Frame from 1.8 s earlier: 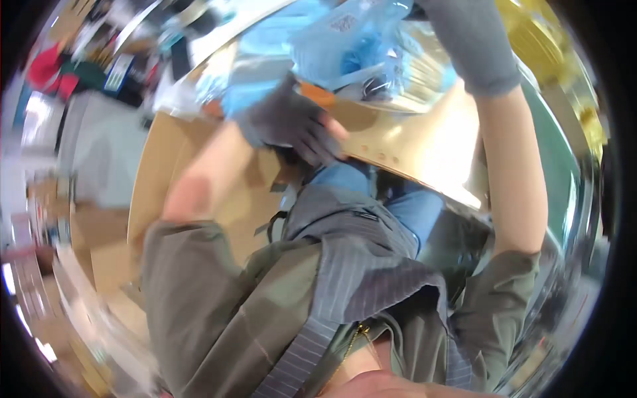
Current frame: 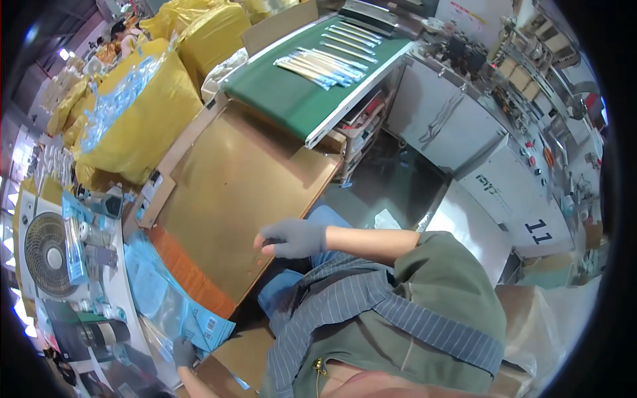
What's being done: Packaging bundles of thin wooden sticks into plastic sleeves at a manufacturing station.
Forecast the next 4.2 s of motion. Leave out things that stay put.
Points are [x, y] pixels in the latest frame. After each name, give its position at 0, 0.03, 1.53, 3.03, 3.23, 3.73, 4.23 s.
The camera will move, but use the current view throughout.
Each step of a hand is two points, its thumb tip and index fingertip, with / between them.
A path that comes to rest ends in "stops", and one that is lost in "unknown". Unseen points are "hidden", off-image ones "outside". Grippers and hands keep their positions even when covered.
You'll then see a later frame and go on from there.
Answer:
blue and clear plastic sleeve: [173, 308] [174, 308] [232, 255] [188, 241] stops
left hand: [189, 337]/[186, 340] [185, 338]/[182, 342] [242, 260]/[242, 256] [254, 197]/[234, 193] [247, 195]/[228, 192] [232, 202]/[214, 204] [233, 202]/[213, 204]
right hand: [269, 247]/[264, 242] [267, 250]/[262, 245] [246, 273]/[242, 265] [281, 230]/[272, 215] stops

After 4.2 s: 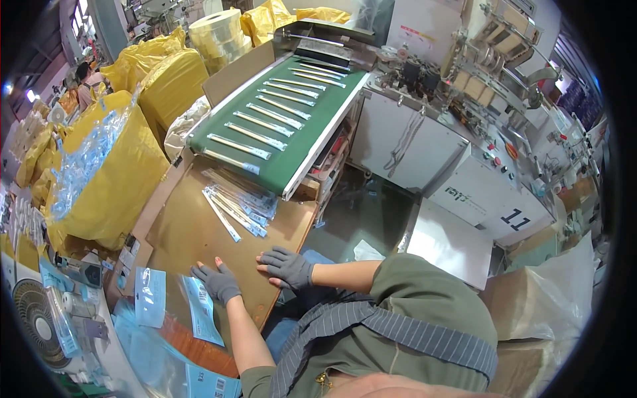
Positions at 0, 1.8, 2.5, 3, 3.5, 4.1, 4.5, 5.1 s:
right hand: [273, 279]/[261, 267] [273, 280]/[260, 267] [273, 279]/[261, 266] [274, 280]/[262, 266] [273, 279]/[262, 266] [274, 280]/[263, 266] [274, 274]/[260, 262] [312, 99]/[319, 83]

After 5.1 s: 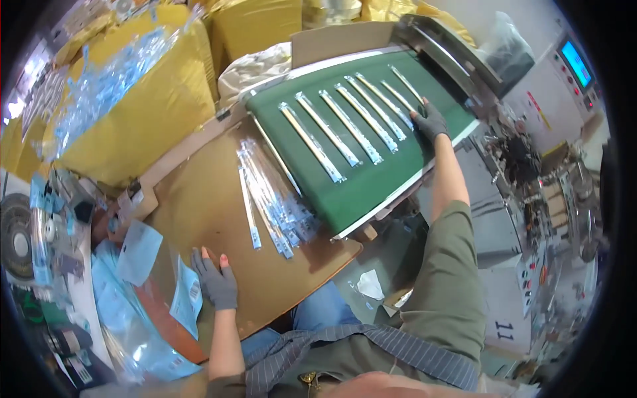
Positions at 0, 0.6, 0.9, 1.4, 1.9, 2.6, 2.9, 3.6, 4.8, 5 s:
blue and clear plastic sleeve: [163, 276] [163, 276] [163, 276] [163, 276] [163, 276] [181, 295] [163, 306] [162, 311] [223, 348] [223, 356]
bundle of wrapped wooden sticks: [273, 199] [255, 208] [240, 231] [209, 245] [273, 348] [269, 350] [268, 347] [271, 361] [269, 362] [263, 362]
left hand: [221, 259]/[202, 249] [234, 212]/[217, 206] [215, 196]/[227, 197] [232, 273]/[194, 216] [251, 330]/[265, 308] [215, 307]/[214, 308] [220, 325]/[213, 317] [224, 349]/[218, 345] [262, 379]/[259, 374] [251, 374]/[247, 368]
right hand: [409, 114]/[424, 99] [251, 174]/[278, 159] [217, 213]/[234, 207] [219, 275]/[209, 199] [246, 325]/[235, 317] [228, 323]/[218, 312] [225, 311]/[222, 319] [231, 326]/[218, 315] [290, 369]/[282, 347] [272, 343]/[268, 329]

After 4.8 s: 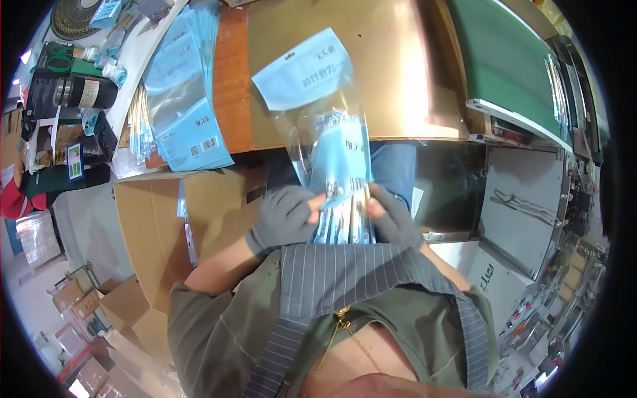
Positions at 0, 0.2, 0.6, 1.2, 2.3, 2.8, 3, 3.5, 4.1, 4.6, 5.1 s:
blue and clear plastic sleeve: [322, 119] [310, 133] [324, 9] [320, 28] [316, 20] [319, 112] [324, 115] [225, 78] [187, 217] hidden hidden
bundle of wrapped wooden sticks: [339, 181] [336, 175] [328, 5] [315, 28] [313, 31] [326, 109] [331, 117] [227, 82] [192, 212] hidden hidden
left hand: [316, 199]/[321, 188] [320, 178]/[325, 165] outside [269, 20]/[255, 22] [243, 23]/outside [298, 110]/[302, 79] [302, 118]/[306, 83] [206, 144]/[197, 123] [211, 237]/[205, 228] [191, 139]/[183, 135] [218, 150]/[202, 134]
right hand: [359, 200]/[359, 175] [353, 164]/[361, 144] outside outside outside [376, 98]/[383, 94] [385, 118]/[391, 111] [399, 119]/[390, 102] [309, 114]/[312, 109] [317, 133]/[323, 125] [379, 133]/[375, 130]

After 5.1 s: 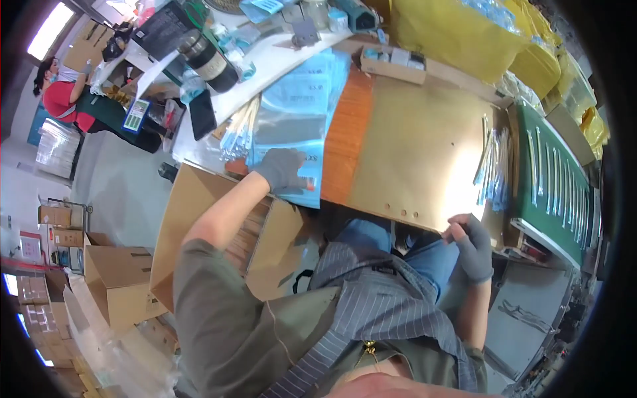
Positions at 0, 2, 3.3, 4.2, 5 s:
blue and clear plastic sleeve: [293, 129] [385, 141] [405, 131] [336, 127] [336, 127]
bundle of wrapped wooden sticks: [494, 164] [494, 164] [490, 149] [469, 149] [464, 149]
left hand: [305, 186]/[295, 164] [397, 175]/[383, 173] [415, 146]/[413, 139] [442, 154]/[432, 127] [436, 157]/[432, 132]
right hand: [457, 227]/[453, 223] [428, 172]/[434, 175] [479, 136]/[511, 139] [479, 140]/[490, 136] [562, 203]/[572, 211]

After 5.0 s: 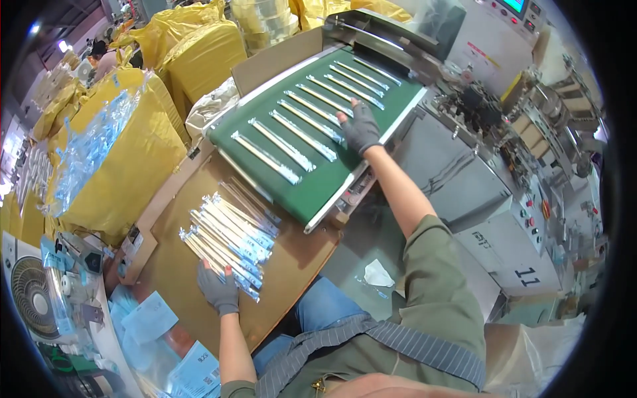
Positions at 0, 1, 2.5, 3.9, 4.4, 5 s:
blue and clear plastic sleeve: [172, 346] [172, 346] [172, 350] [253, 348] [187, 323] [198, 370]
bundle of wrapped wooden sticks: [229, 237] [228, 240] [252, 390] [286, 363] outside outside
left hand: [227, 269]/[203, 261] [220, 249]/[207, 250] [216, 383]/[199, 374] [296, 379]/[289, 376] [142, 341]/[140, 338] [190, 396]/[222, 383]
right hand: [338, 116]/[355, 99] [230, 201]/[238, 182] [225, 342]/[236, 343] [311, 350]/[314, 342] [159, 333]/[142, 299] outside

